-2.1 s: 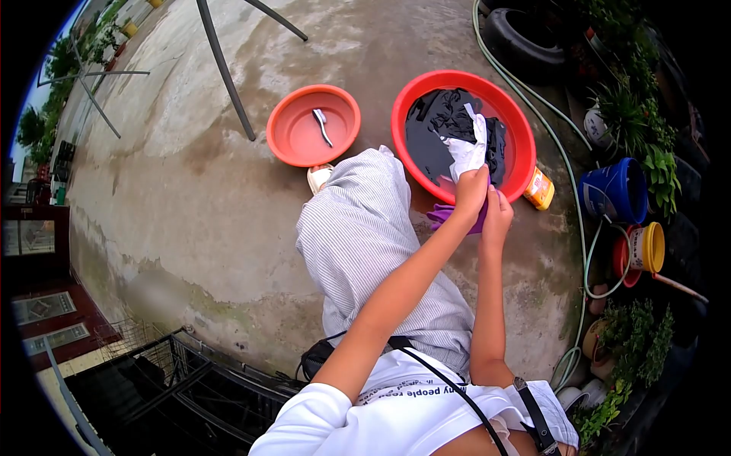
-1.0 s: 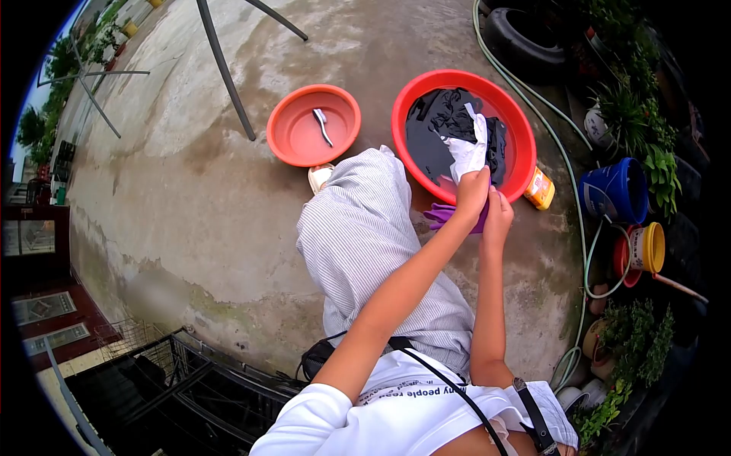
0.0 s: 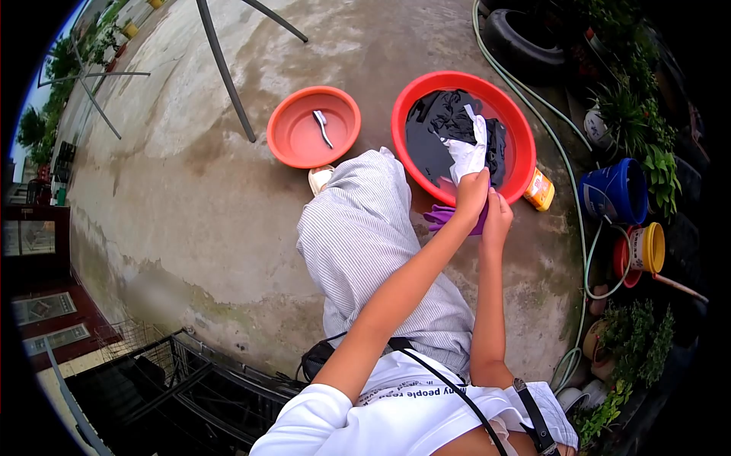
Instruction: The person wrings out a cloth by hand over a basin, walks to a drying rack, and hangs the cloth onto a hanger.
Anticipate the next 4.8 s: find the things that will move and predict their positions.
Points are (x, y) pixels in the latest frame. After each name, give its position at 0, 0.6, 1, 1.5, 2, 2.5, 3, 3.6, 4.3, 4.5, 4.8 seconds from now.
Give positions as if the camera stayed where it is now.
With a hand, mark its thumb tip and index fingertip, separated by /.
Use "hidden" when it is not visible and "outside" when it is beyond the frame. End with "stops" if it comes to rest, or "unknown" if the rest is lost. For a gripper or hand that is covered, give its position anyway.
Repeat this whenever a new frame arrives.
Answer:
purple cloth: (457, 218) (456, 218) (449, 219) (448, 220) (475, 222) (480, 240) (474, 257) stops
left hand: (484, 167)/(486, 188) (484, 167)/(486, 189) (486, 169)/(488, 191) (491, 174)/(493, 193) (485, 177)/(485, 195) (500, 203)/(503, 215) (491, 193)/(491, 204) (497, 216)/(498, 228) (488, 205)/(489, 217) (492, 208)/(496, 217) (487, 203)/(491, 212)
right hand: (494, 190)/(483, 192) (494, 191)/(482, 191) (497, 184)/(486, 186) (501, 174)/(492, 186) (497, 189)/(486, 195) (504, 206)/(493, 214) (499, 205)/(488, 216) (508, 223)/(494, 225) (491, 227)/(484, 237) (502, 214)/(492, 222) (494, 216)/(488, 225)

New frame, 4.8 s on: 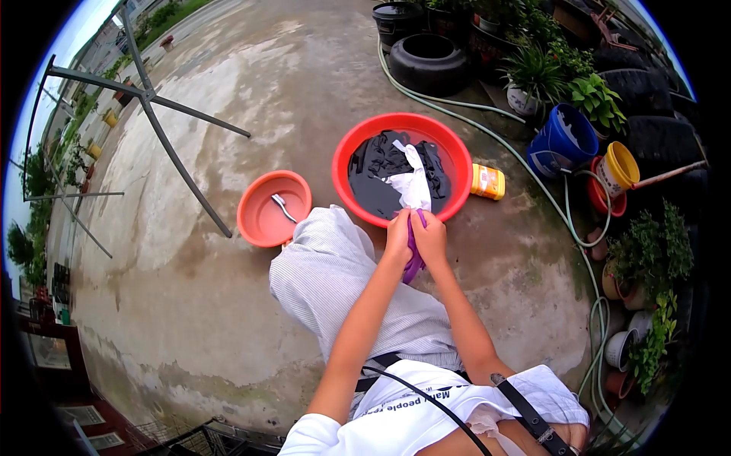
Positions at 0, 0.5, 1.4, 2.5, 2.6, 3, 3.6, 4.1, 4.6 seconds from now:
left hand: (408, 206)/(415, 211) (406, 206)/(414, 211) (394, 206)/(400, 215) (399, 208)/(405, 214) (403, 208)/(410, 212) (398, 209)/(404, 216) (405, 209)/(413, 214) (399, 209)/(407, 214) (404, 209)/(413, 215)
right hand: (414, 211)/(416, 222) (409, 209)/(414, 219) (397, 226)/(405, 235) (400, 222)/(406, 231) (410, 209)/(413, 219) (401, 226)/(406, 234) (412, 212)/(414, 222) (407, 214)/(410, 224) (414, 219)/(415, 229)

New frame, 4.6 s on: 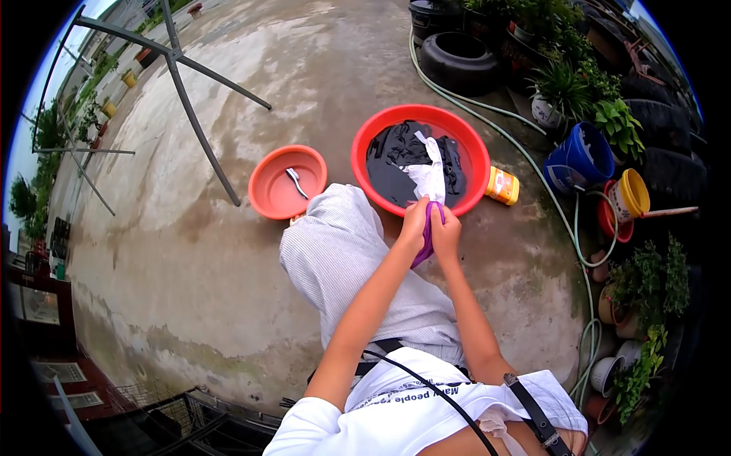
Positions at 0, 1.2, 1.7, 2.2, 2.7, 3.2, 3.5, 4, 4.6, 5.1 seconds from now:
right hand: (435, 206)/(434, 217) (437, 204)/(437, 216) (429, 207)/(431, 217) (422, 210)/(425, 219) (420, 210)/(422, 218) (417, 212)/(420, 219) (438, 190)/(438, 202) (433, 189)/(434, 201) (435, 190)/(439, 202) (440, 192)/(442, 203)

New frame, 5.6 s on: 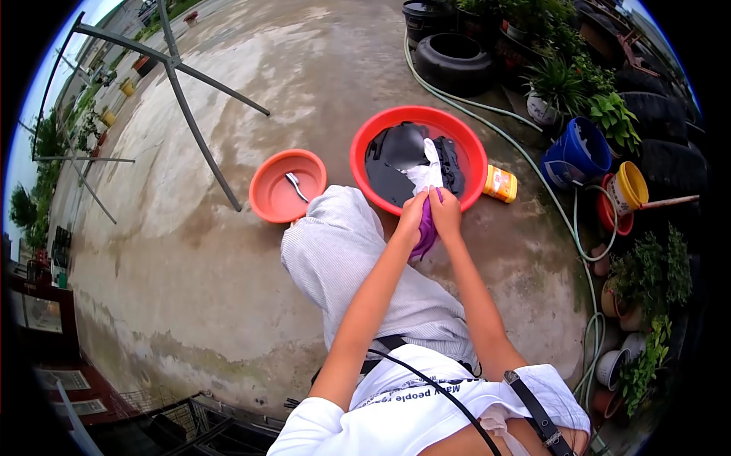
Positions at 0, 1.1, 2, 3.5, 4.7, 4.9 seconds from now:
right hand: (432, 187)/(433, 199) (439, 191)/(438, 201) (435, 196)/(435, 207) (420, 208)/(422, 214) (429, 201)/(428, 211) (436, 195)/(434, 206)

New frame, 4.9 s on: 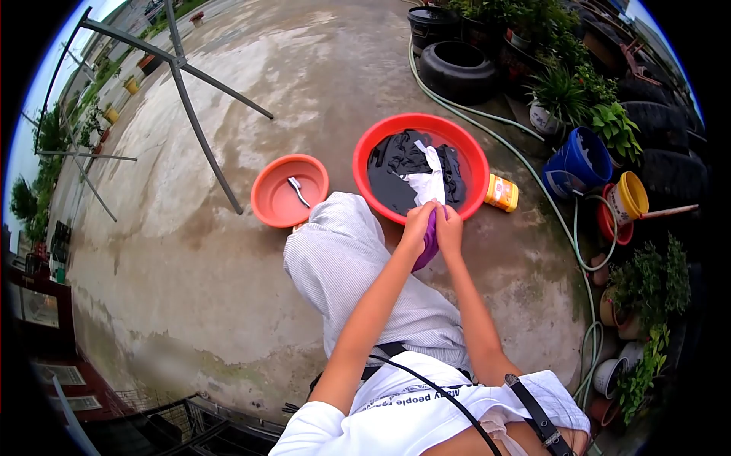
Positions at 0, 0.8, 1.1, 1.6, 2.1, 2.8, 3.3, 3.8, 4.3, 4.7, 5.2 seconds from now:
purple cloth: (429, 242) (429, 243) (434, 242) (435, 243) (434, 245) (426, 240) (423, 243) (424, 236) (427, 235) (428, 235) (441, 216)
left hand: (433, 198)/(440, 206) (430, 198)/(434, 210) (438, 200)/(444, 209) (438, 200)/(445, 210) (437, 201)/(446, 209) (424, 196)/(426, 208) (421, 194)/(425, 205) (422, 192)/(427, 200) (428, 194)/(434, 201) stops
right hand: (439, 204)/(437, 215) (436, 214)/(433, 225) (444, 210)/(441, 221) (446, 206)/(444, 217) (446, 205)/(443, 218) (429, 213)/(427, 221) (428, 209)/(426, 217) (430, 200)/(430, 211) (435, 195)/(434, 208) (436, 199)/(435, 210) (467, 180)/(464, 194)

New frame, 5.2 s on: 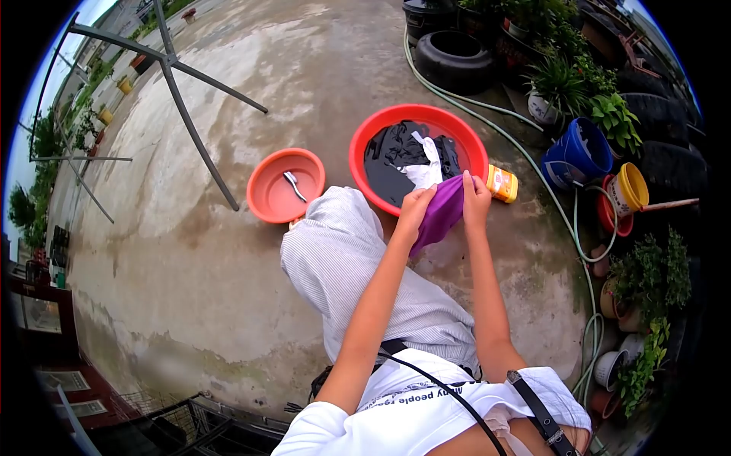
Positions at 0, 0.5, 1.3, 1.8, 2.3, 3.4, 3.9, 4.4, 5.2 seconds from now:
purple cloth: (441, 211) (451, 199) (441, 217) (434, 225) (429, 212) (426, 221) (437, 214) (461, 204) (456, 203)
left hand: (433, 188)/(438, 197) (436, 189)/(430, 191) (424, 181)/(418, 183) (438, 190)/(436, 203) (424, 180)/(430, 192) (416, 166)/(416, 191) (397, 155)/(400, 172) (444, 200)/(432, 194) (433, 180)/(423, 176)
right hand: (467, 173)/(464, 188) (470, 167)/(466, 170) (460, 203)/(459, 196) (450, 196)/(455, 195) (442, 200)/(440, 199) (435, 234)/(432, 230) (474, 196)/(466, 196) (491, 177)/(496, 177) (496, 191)/(496, 187)

